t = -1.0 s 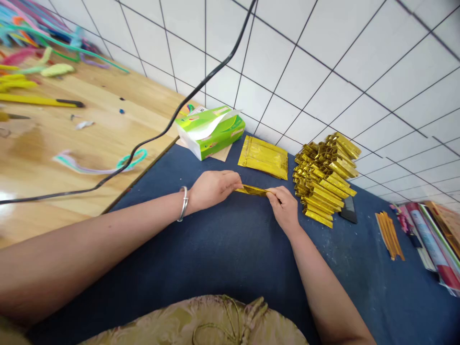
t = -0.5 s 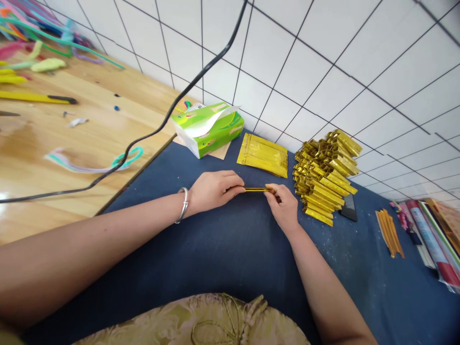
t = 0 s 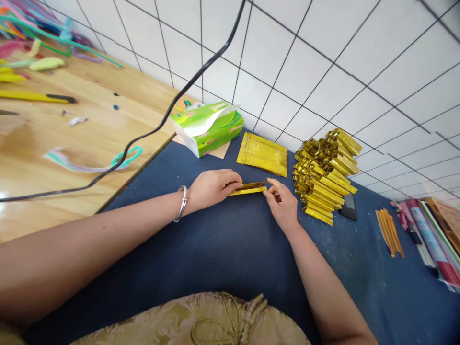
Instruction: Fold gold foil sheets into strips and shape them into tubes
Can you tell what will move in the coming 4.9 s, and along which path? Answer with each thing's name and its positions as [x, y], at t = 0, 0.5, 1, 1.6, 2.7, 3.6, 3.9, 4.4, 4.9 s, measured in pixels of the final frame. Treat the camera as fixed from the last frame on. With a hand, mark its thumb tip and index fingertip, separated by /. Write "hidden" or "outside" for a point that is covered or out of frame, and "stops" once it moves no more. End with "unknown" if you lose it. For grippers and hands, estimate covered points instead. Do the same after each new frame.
folded gold foil strip: [250, 188] [249, 189] [247, 194] [248, 192] [247, 200] [251, 198] [251, 198] [248, 201] [257, 191]
left hand: [241, 184]/[242, 185] [239, 184]/[241, 184] [240, 186]/[242, 186] [241, 190]/[243, 188] [249, 193]/[246, 193] [253, 199]/[247, 195] [251, 200]/[247, 194] [249, 190]/[246, 192] [252, 200]/[248, 188]
right hand: [269, 193]/[269, 180] [268, 193]/[264, 184] [264, 197]/[261, 189] [267, 195]/[265, 195] [266, 197]/[270, 188] [263, 198]/[268, 184] [263, 198]/[268, 183] [263, 196]/[268, 186] [271, 190]/[277, 182]

